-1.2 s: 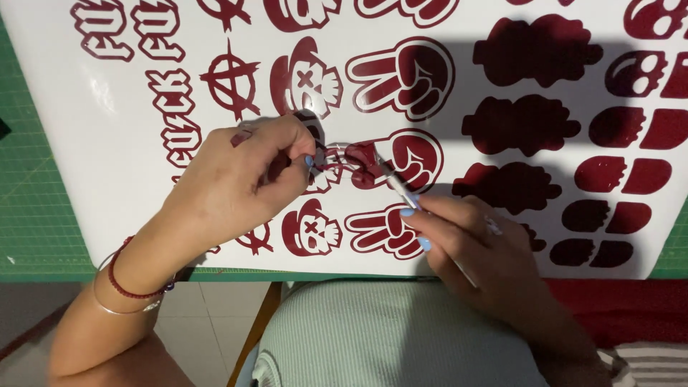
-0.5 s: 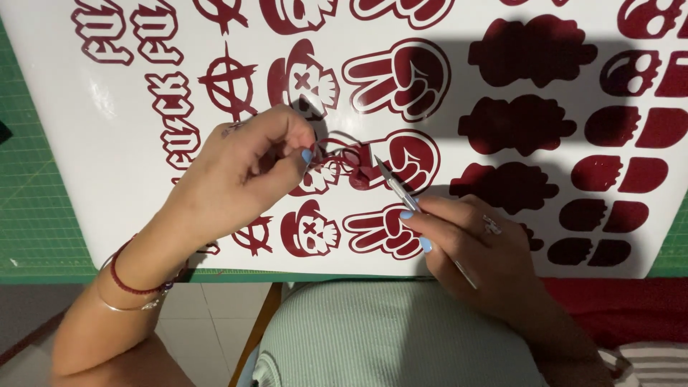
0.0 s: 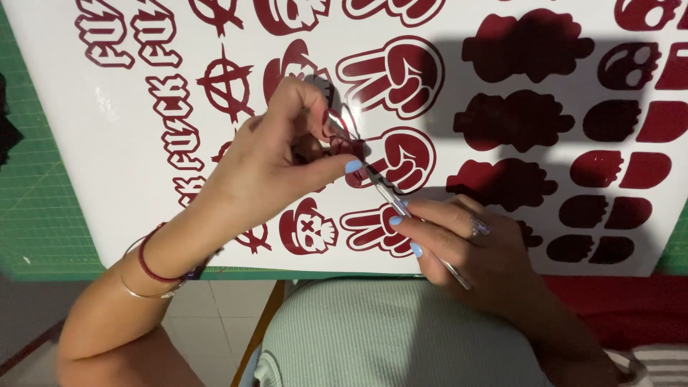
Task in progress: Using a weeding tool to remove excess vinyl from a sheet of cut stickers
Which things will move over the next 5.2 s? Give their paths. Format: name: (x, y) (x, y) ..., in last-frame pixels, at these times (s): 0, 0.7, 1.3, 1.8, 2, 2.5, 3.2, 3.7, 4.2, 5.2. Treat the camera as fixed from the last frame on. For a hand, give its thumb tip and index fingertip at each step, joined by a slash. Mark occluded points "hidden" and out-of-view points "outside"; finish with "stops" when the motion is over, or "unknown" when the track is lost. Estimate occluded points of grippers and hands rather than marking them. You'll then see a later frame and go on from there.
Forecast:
silver craft knife: (403, 211) (408, 207) (414, 214) (418, 207) (419, 205) (418, 207) (400, 223) (407, 243) (382, 198) (376, 195)
tangled dark red vinyl scrap: (343, 145) (353, 146) (353, 147) (338, 148) (327, 152) (310, 157) (310, 159) (321, 162) (328, 156) (334, 140)
left hand: (350, 161)/(317, 133) (341, 156)/(335, 130) (343, 158)/(338, 126) (329, 159)/(318, 130) (317, 165)/(305, 135) (293, 167)/(275, 140) (292, 166)/(279, 138) (313, 171)/(314, 146) (310, 160)/(316, 130) (317, 137)/(334, 115)
right hand: (433, 230)/(400, 222) (437, 232)/(405, 219) (442, 231)/(411, 221) (436, 230)/(411, 210) (437, 232)/(410, 209) (436, 231)/(410, 210) (432, 241)/(397, 232) (419, 272)/(403, 247) (363, 238)/(381, 233) (363, 230)/(367, 224)

